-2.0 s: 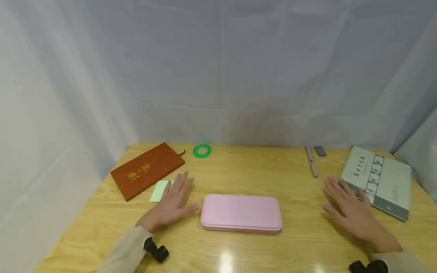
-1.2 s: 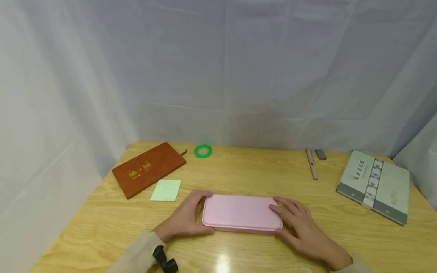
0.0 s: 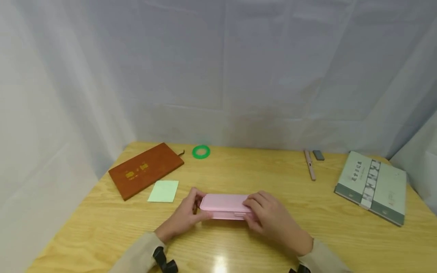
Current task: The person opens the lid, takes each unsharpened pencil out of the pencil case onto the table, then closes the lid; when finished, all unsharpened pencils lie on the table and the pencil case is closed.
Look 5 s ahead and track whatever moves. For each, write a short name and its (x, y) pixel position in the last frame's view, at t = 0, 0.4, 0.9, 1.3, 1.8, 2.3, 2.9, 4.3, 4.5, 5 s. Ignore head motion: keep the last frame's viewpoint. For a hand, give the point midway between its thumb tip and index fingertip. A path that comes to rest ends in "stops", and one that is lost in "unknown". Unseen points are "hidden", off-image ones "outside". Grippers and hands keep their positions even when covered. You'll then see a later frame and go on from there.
pink pencil case with hinged lid: (238, 206) (238, 207) (238, 208) (240, 208) (241, 198) stops
dark blue striped pencil: hidden hidden hidden (241, 201) (241, 201) (241, 201) (241, 201) (314, 211) stops
right hand: (237, 207) (238, 206) (237, 207) (240, 189) (240, 169) (241, 194) (244, 201) (277, 202) (260, 200) (248, 203)

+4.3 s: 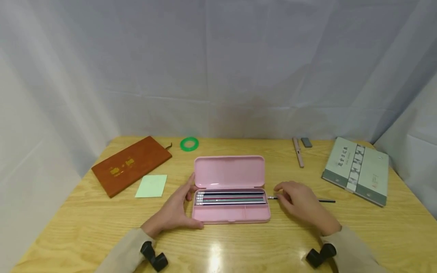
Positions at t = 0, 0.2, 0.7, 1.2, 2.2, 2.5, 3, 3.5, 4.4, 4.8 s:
dark blue striped pencil: (231, 193) (231, 193) (231, 195) (232, 195) (301, 197) stops
dark blue striped pencil: (231, 196) (231, 196) (231, 196) (231, 196) (231, 196) (231, 196) (231, 196) (231, 195) (270, 195) (305, 204)
right hand: (267, 191) (250, 191) (238, 195) (253, 192) (295, 195) (283, 189) (242, 193) (238, 193) (280, 197) (314, 206)

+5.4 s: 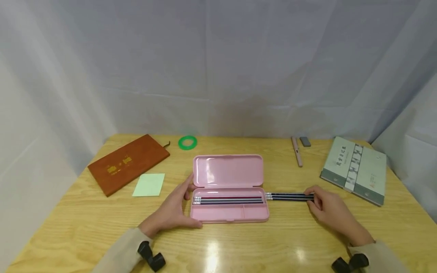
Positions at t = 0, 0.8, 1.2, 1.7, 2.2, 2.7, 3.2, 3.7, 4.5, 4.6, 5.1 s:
red striped pencil: (229, 198) (229, 198) (229, 195) (260, 194) (307, 208) (300, 202) stops
green striped pencil: (228, 200) (228, 200) (228, 200) (228, 200) (228, 200) (228, 200) (228, 200) (228, 198) (257, 193) (271, 196) (304, 210)
right hand: (296, 196) (239, 192) (227, 192) (261, 193) (307, 208) (292, 198) (260, 193) (238, 193) (264, 193) (277, 197) (308, 210)

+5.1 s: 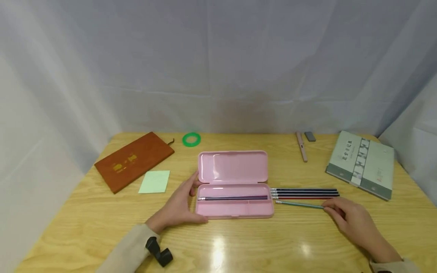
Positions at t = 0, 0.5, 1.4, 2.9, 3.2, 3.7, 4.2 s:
red striped pencil: (233, 197) (233, 197) (233, 194) (308, 205) (309, 207) (307, 201) (307, 202)
right hand: (313, 206) (297, 195) (243, 192) (312, 205) (315, 207) (279, 194) (241, 190)

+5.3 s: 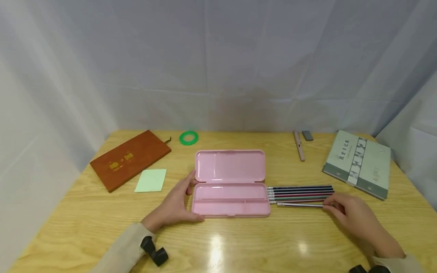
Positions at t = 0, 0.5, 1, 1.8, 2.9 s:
pink pencil case with hinged lid: (231, 184) (231, 184) (231, 184) (230, 184) (230, 199)
right hand: (312, 204) (298, 202) (280, 194) (257, 165) (255, 197)

